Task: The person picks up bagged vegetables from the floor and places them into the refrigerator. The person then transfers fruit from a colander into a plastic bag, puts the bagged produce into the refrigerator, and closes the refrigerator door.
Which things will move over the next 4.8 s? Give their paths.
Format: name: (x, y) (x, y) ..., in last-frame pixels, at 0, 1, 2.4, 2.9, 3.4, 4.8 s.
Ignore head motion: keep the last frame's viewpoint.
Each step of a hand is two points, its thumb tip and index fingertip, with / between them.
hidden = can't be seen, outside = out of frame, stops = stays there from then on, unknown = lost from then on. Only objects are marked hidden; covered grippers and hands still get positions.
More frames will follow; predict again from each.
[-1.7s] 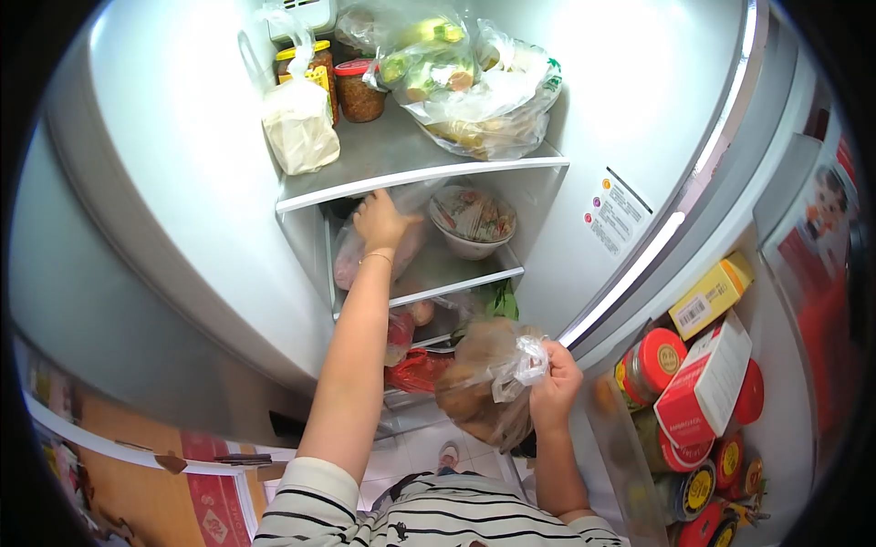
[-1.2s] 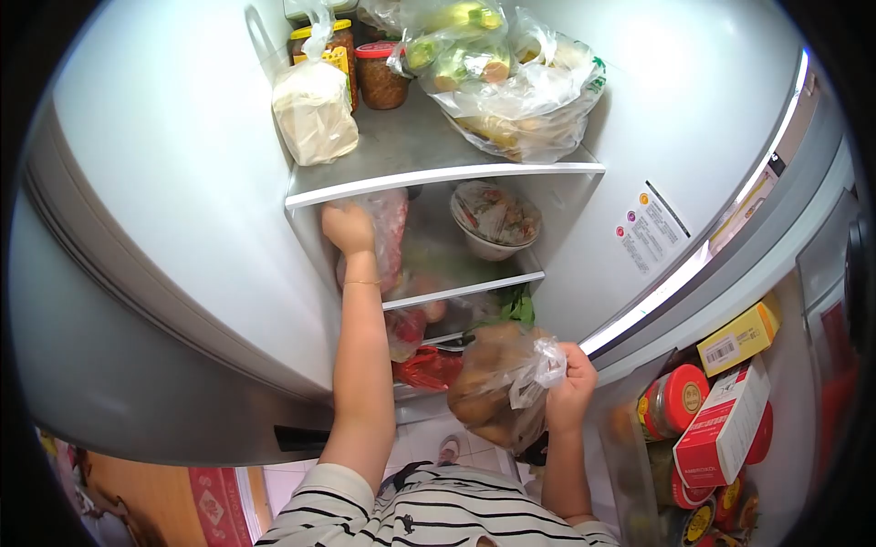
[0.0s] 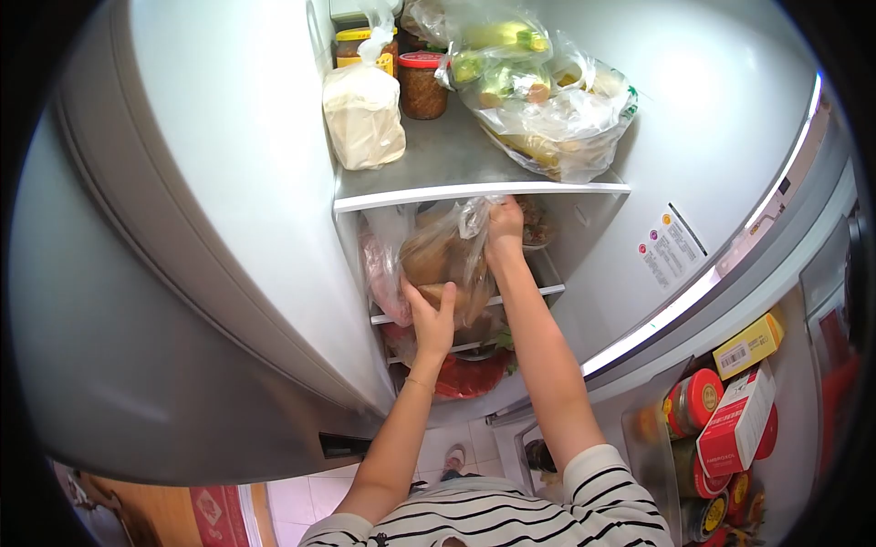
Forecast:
clear bag of brown potatoes: (446, 257) (452, 245) (474, 258) (474, 258) (474, 258) hidden
refrigerator door: (760, 390) (760, 390) (760, 390) (760, 390) (691, 473) (622, 476)
left hand: (444, 285)/(408, 269) (463, 272)/(427, 251) (481, 318)/(464, 292) (500, 457)/(502, 433) outside outside
right hand: (483, 202)/(480, 188) (452, 229)/(454, 214) (531, 288)/(529, 281) (582, 534)/(583, 524) outside outside

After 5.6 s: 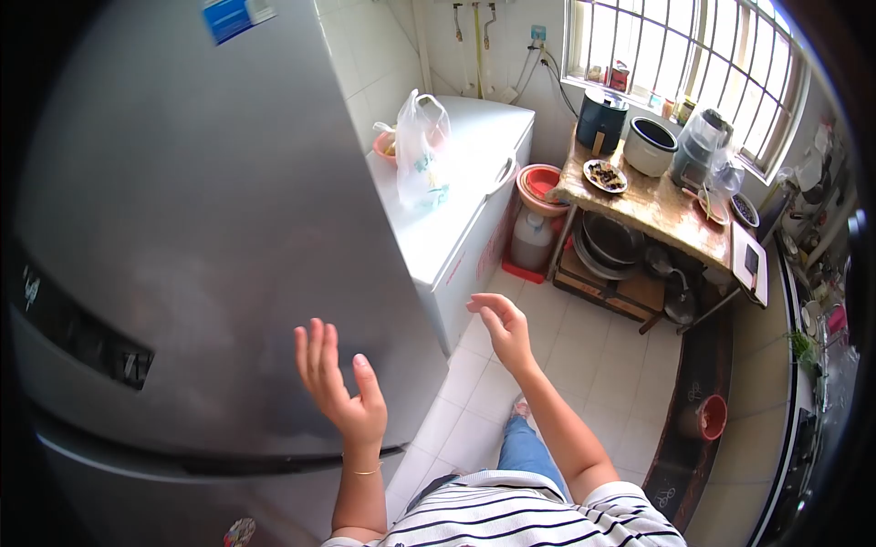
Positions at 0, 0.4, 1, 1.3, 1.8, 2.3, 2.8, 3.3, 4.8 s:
translucent plastic bag with green print: (422, 155) (422, 155) (436, 144) (506, 146) (569, 208) (616, 231) (679, 274) (709, 322) (453, 156)
left hand: (353, 359)/(331, 328) (473, 195)/(463, 178) (467, 106)/(462, 107) (536, 126)/(534, 117) (533, 177)/(541, 192) (579, 192)/(584, 193) (652, 196)/(655, 202) (695, 247)/(694, 241) (420, 142)/(424, 138)
right hand: (482, 309)/(475, 299) (544, 214)/(537, 213) (536, 150)/(530, 154) (548, 120)/(539, 125) (626, 137)/(622, 139) (693, 188)/(688, 189) (749, 296)/(744, 297) (768, 362)/(769, 358) (506, 125)/(503, 125)

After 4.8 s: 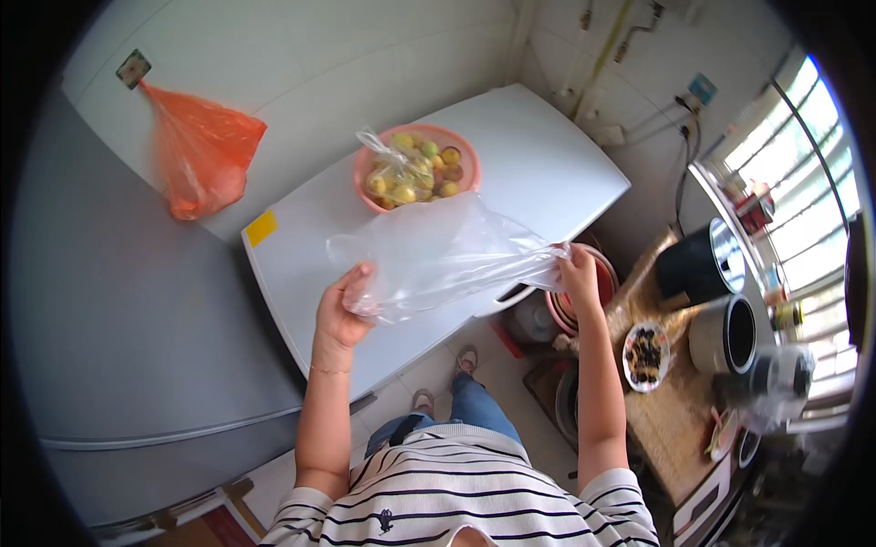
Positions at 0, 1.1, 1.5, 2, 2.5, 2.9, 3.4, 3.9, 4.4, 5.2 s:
translucent plastic bag with green print: (445, 257) (412, 246) (422, 252) (417, 259) (412, 261) (415, 266) (412, 267) (431, 274) (427, 277) (393, 263)
pink colander: (418, 168) (418, 168) (418, 168) (418, 168) (418, 168) (418, 168) (417, 175) (428, 159) (432, 196) (433, 205)
small knotted clear bag of fruit: (397, 174) (397, 174) (397, 174) (395, 175) (481, 139) (514, 177) stops
pile of loose yellow-red fruit: (438, 167) (438, 167) (438, 167) (438, 167) (438, 167) (438, 167) (438, 167) (425, 161) (430, 196) (430, 206)
left hand: (360, 266)/(366, 267) (331, 233)/(342, 229) (345, 242)/(364, 240) (355, 255)/(363, 256) (342, 250)/(352, 254) (347, 242)/(355, 249) (340, 242)/(346, 248) (359, 239)/(370, 244) (368, 221)/(372, 222) (353, 196)/(357, 196)
right hand: (557, 255)/(556, 246) (496, 225)/(480, 220) (480, 155)/(478, 156) (396, 154)/(397, 150) (502, 92)/(502, 94) (532, 156)/(536, 157) (459, 194)/(458, 202) (479, 179)/(472, 176) (487, 222)/(481, 211) (455, 301)/(464, 270)

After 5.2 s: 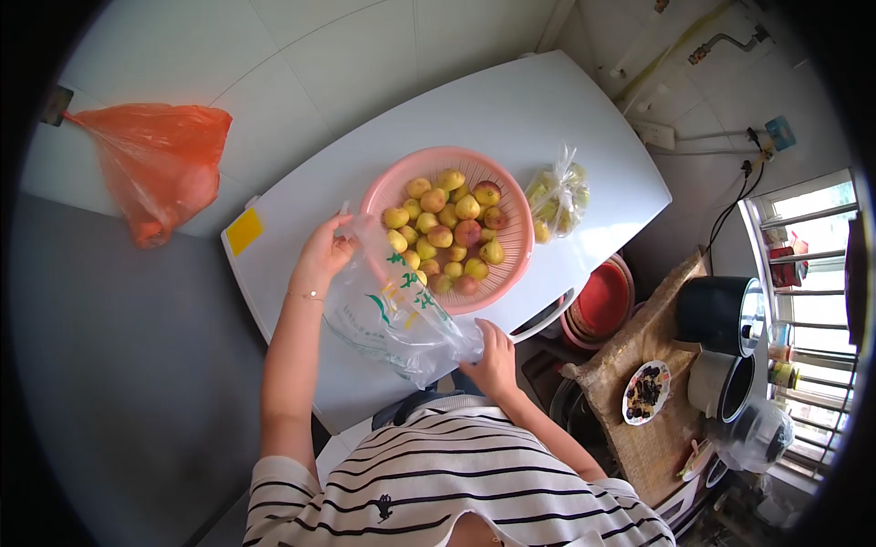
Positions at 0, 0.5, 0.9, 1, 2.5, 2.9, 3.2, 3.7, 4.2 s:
translucent plastic bag with green print: (397, 312) (433, 280) (426, 262) (432, 262) (412, 294) (411, 309) (408, 313) (404, 298) (416, 288)
pink colander: (448, 230) (449, 224) (454, 209) (455, 209) (421, 203) (417, 217) (416, 225) (489, 157) (477, 156)
pile of loose yellow-red fruit: (443, 230) (449, 220) (450, 206) (455, 199) (420, 246) (409, 291) (407, 301) (404, 290) (415, 288)
left hand: (345, 216)/(351, 213) (362, 216)/(366, 197) (381, 177)/(384, 189) (374, 165)/(380, 178) (343, 218)/(349, 188) (340, 224)/(339, 195) (323, 244)/(327, 196) (329, 259)/(339, 208) (320, 265)/(328, 232)
right hand: (466, 356)/(480, 324) (531, 264)/(529, 257) (527, 214)/(517, 214) (528, 213)/(523, 212) (502, 248)/(524, 256) (491, 280)/(518, 283) (489, 292)/(521, 303) (558, 237)/(556, 241) (547, 197)/(527, 196)

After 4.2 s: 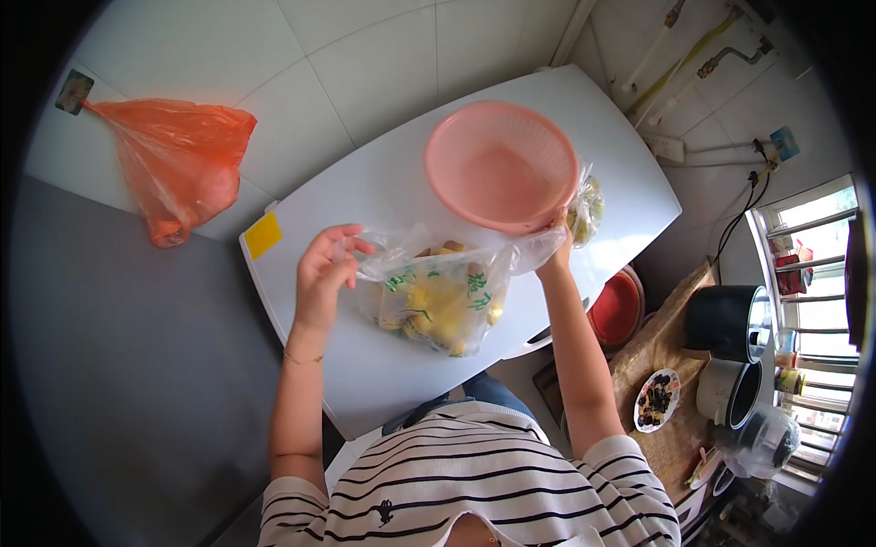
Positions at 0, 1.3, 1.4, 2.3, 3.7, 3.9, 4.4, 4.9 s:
translucent plastic bag with green print: (443, 294) (451, 276) (455, 276) (446, 276) (438, 279) (415, 290) (426, 288) (433, 284)
small knotted clear bag of fruit: (586, 209) (586, 209) (586, 209) (586, 209) (553, 252) (442, 293) (421, 285) (430, 281)
pile of loose yellow-red fruit: (441, 294) (434, 275) (434, 275) (443, 272) (386, 309) stops
left hand: (352, 267)/(361, 235) (391, 294)/(363, 291) (390, 288)/(374, 293) (343, 255)/(365, 239) (367, 280)/(351, 271) (377, 295)/(376, 282) (353, 286)/(359, 272) (355, 302)/(355, 268)
right hand: (567, 208)/(547, 207) (612, 250)/(622, 222) (553, 242)/(583, 215) (545, 247)/(526, 231) (600, 203)/(592, 192) (460, 242)/(458, 236) (453, 276)/(456, 269) (510, 260)/(530, 228)

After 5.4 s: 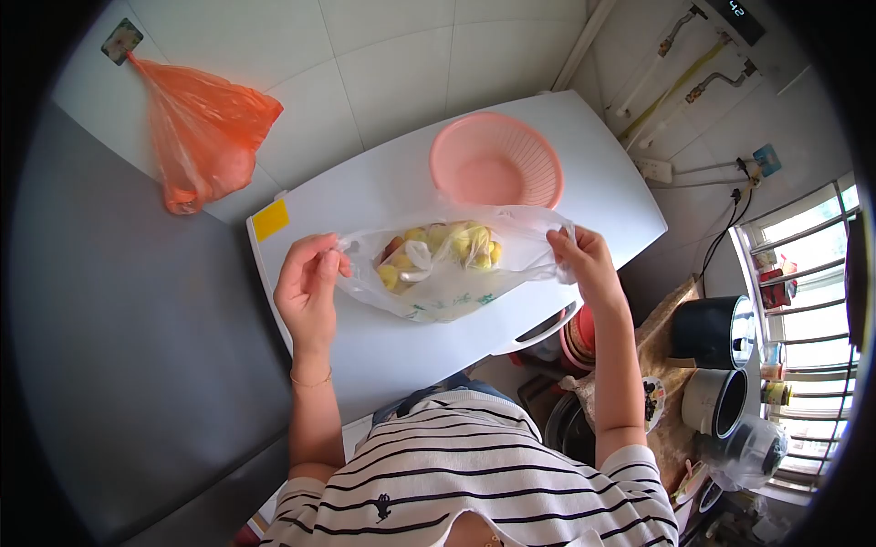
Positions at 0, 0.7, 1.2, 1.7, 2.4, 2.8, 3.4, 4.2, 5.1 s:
translucent plastic bag with green print: (441, 267) (444, 288) (437, 280) (440, 279) (439, 276) (444, 276) (448, 284) (426, 298) (413, 344)
pink colander: (495, 170) (495, 170) (495, 170) (495, 170) (495, 170) (495, 170) (495, 170) (510, 190) (540, 429)
pile of loose yellow-red fruit: (435, 263) (444, 301) (434, 286) (437, 290) (436, 281) (441, 281) (447, 292) (433, 305) (418, 348)
left hand: (332, 257)/(331, 238) (484, 241)/(474, 180) (370, 212)/(365, 215) (405, 225)/(405, 195) (390, 208)/(381, 207) (373, 241)/(375, 217) (453, 267)/(472, 255) (377, 278)/(389, 281) (379, 336)/(356, 323)
right hand: (551, 230)/(547, 248) (458, 231)/(455, 208) (496, 300)/(506, 316) (496, 239)/(487, 215) (497, 315)/(497, 322) (495, 296)/(499, 286) (467, 283)/(470, 266) (536, 240)/(531, 243) (530, 478)/(528, 471)

